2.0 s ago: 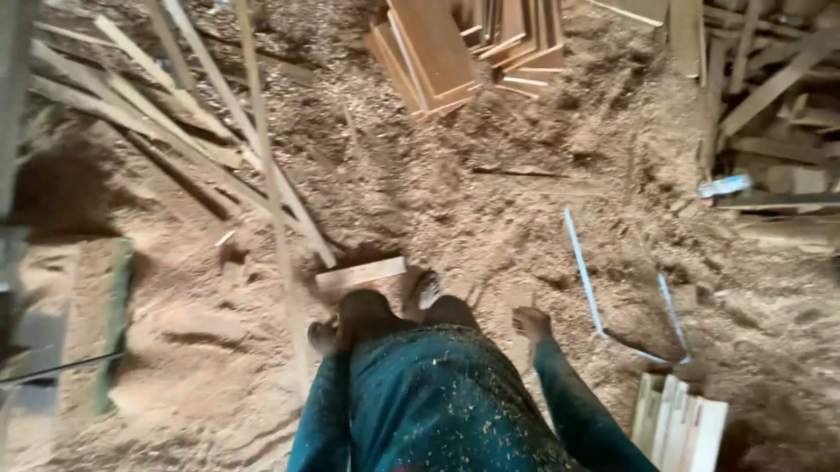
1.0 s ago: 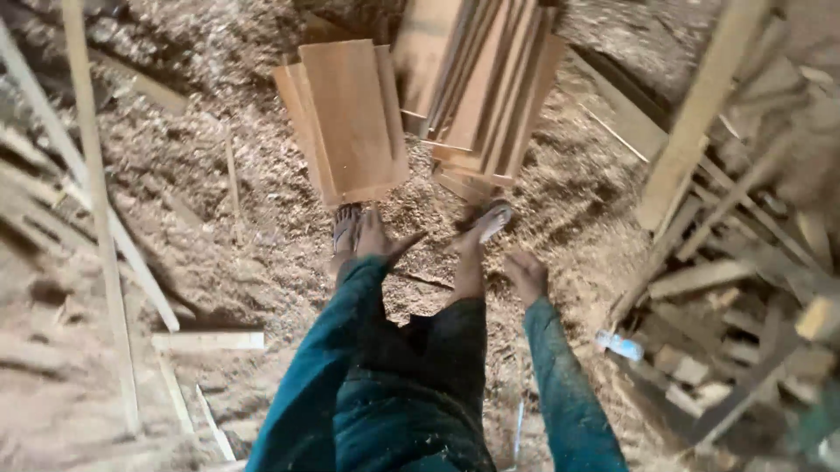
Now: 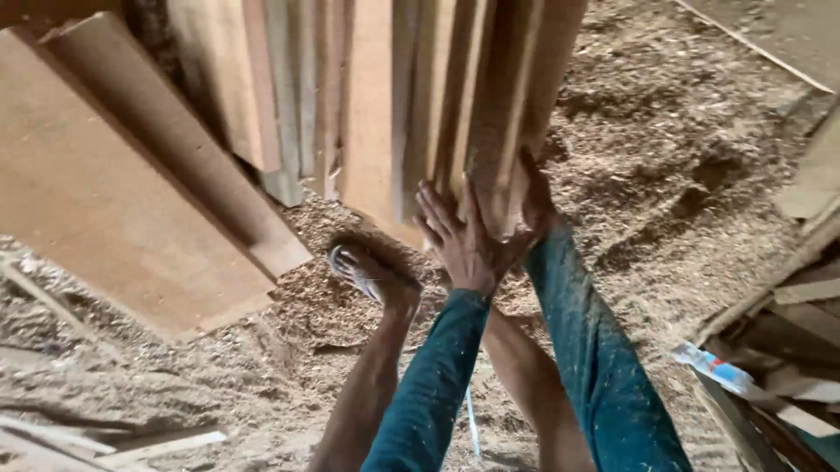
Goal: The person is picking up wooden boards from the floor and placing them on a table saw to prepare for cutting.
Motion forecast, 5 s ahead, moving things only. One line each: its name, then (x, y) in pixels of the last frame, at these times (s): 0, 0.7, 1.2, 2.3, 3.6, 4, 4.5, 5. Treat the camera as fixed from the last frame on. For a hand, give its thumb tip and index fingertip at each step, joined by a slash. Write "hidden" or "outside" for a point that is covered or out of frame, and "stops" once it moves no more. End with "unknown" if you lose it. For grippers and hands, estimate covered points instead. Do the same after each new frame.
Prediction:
tan wooden board: (371, 98) (380, 97) (396, 116) outside outside outside outside outside
tan wooden board: hidden (421, 115) (446, 132) outside outside outside outside outside
pale wooden board: hidden (457, 111) (477, 127) outside outside outside outside hidden
orange-brown wooden board: hidden (514, 108) (511, 120) outside outside outside outside hidden
left hand: (508, 229)/(447, 177) (372, 236)/(376, 243) (376, 196)/(390, 190) outside outside outside outside outside
right hand: (530, 159)/(523, 158) (444, 199)/(523, 163) (445, 209)/(539, 174) outside outside outside outside outside

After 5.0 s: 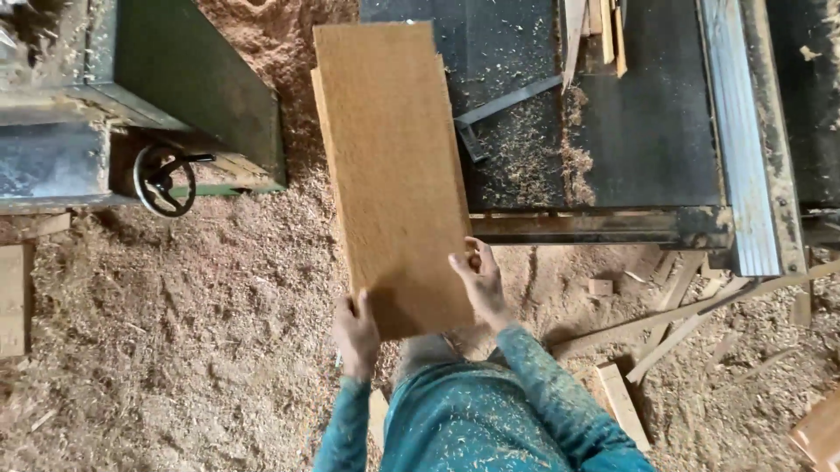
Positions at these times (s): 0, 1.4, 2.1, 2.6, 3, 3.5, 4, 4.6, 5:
tan wooden board: (392, 177) (687, 226) (675, 152) (675, 152) (676, 135) (677, 105) (673, 76) (675, 39) (673, 16)
left hand: (363, 292)/(366, 304) (650, 366)/(627, 302) (652, 286)/(622, 227) (630, 284)/(619, 231) (635, 263)/(621, 209) (627, 229)/(620, 181) (540, 335)/(531, 329) (503, 376)/(495, 372) (504, 377)/(497, 378)
right hand: (451, 257)/(466, 240) (715, 325)/(738, 310) (690, 278)/(683, 230) (684, 278)/(677, 225) (685, 259)/(675, 202) (688, 229)/(676, 176) (678, 204)/(675, 149) (680, 163)/(676, 105) (680, 134)/(674, 76)

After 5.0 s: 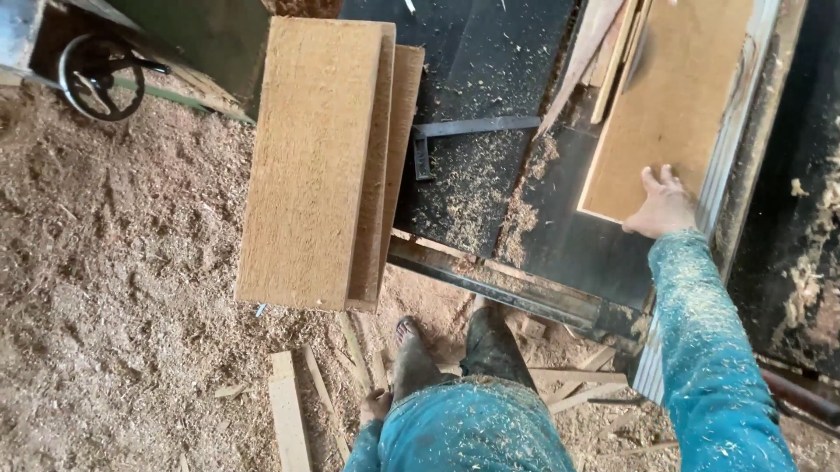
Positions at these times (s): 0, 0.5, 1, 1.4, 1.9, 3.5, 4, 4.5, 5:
tan wooden board: (667, 102) (683, 59) (693, 18) outside outside hidden hidden hidden hidden
tan wooden board: (312, 160) (312, 160) (312, 160) (312, 160) (312, 160) (312, 160) (312, 160) (316, 161) (344, 195)
left hand: (390, 391)/(386, 388) (403, 381)/(397, 380) (415, 375)/(410, 375) (423, 379)/(421, 381) (427, 380)/(425, 380) (426, 393)/(421, 398) (365, 388)/(360, 389) (246, 290)/(229, 280) (328, 354)/(302, 317)
right hand: (627, 228)/(646, 166) (641, 185)/(660, 124) (650, 147)/(670, 87) (659, 124)/(677, 65) (661, 108)/(684, 48) unknown

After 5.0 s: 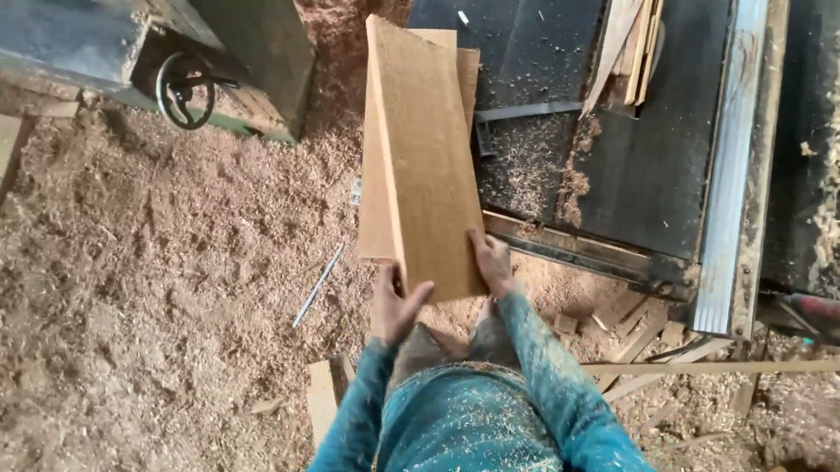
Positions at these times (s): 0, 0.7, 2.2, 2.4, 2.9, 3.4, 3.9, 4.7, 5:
tan wooden board: (427, 164) (607, 287) (661, 192) (664, 186) (662, 177) (670, 158) (676, 138) (686, 113) (687, 103)
left hand: (437, 286)/(405, 262) (579, 365)/(572, 323) (608, 303)/(621, 255) (612, 294)/(627, 243) (605, 278)/(622, 249) (610, 258)/(625, 232) (617, 237)/(630, 212) (450, 369)/(444, 361) (460, 369)/(450, 367)
right hand: (464, 227)/(462, 242) (665, 402)/(659, 408) (653, 313)/(663, 269) (660, 303)/(665, 256) (661, 286)/(670, 242) (666, 270)/(673, 225) (667, 249)/(674, 201) (672, 219)/(683, 168) (674, 210)/(686, 159)

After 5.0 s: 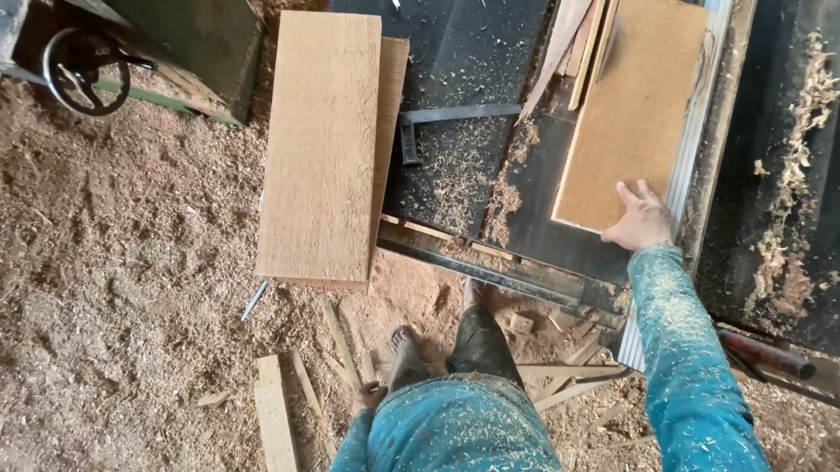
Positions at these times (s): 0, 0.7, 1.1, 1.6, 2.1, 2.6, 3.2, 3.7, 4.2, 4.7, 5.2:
tan wooden board: (633, 115) (640, 95) (645, 87) (650, 74) (647, 63) (651, 50) (656, 18) (658, 7) outside outside hidden
left hand: (388, 384)/(381, 379) (389, 388)/(380, 386) (390, 388)/(381, 386) (389, 387)/(381, 385) (390, 385)/(384, 384) (395, 382)/(390, 388) (400, 384)/(393, 386) (403, 381)/(394, 384) (415, 368)/(411, 369) (419, 373)/(410, 378) (377, 346)/(374, 353)
right hand: (602, 238)/(620, 181) (610, 218)/(627, 162) (613, 206)/(630, 152) (618, 189)/(633, 134) (624, 173)/(635, 120) (627, 159)/(640, 106) (630, 141)/(645, 89) (633, 121)/(649, 69) (641, 92)/(655, 41) (652, 45)/outside unknown

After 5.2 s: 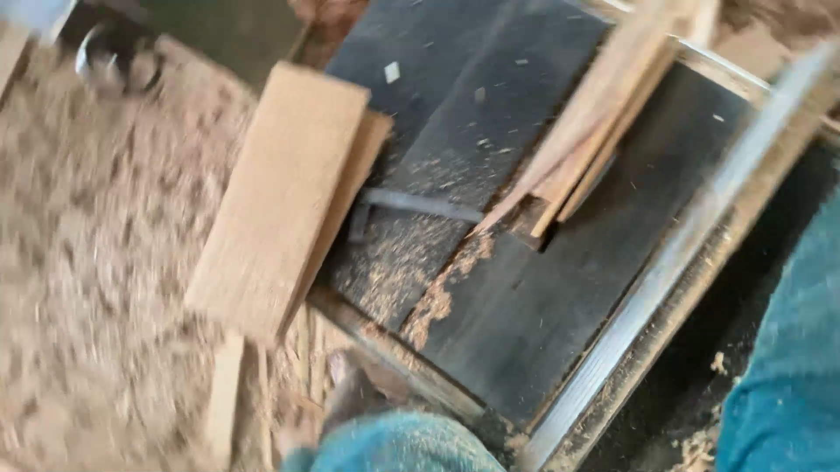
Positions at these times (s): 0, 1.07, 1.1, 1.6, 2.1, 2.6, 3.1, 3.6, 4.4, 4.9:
pale wooden board: (280, 199) (315, 201) (313, 200) (393, 345) (437, 468) (399, 443) (394, 414) (389, 441) (424, 424) (481, 410)
left hand: (294, 392)/(294, 394) (262, 338)/(249, 310) (261, 340)/(250, 313) (298, 464)/(280, 409) outside/(406, 461) (345, 454)/outside (333, 457)/(346, 451) outside outside/(362, 414) outside/(401, 454)

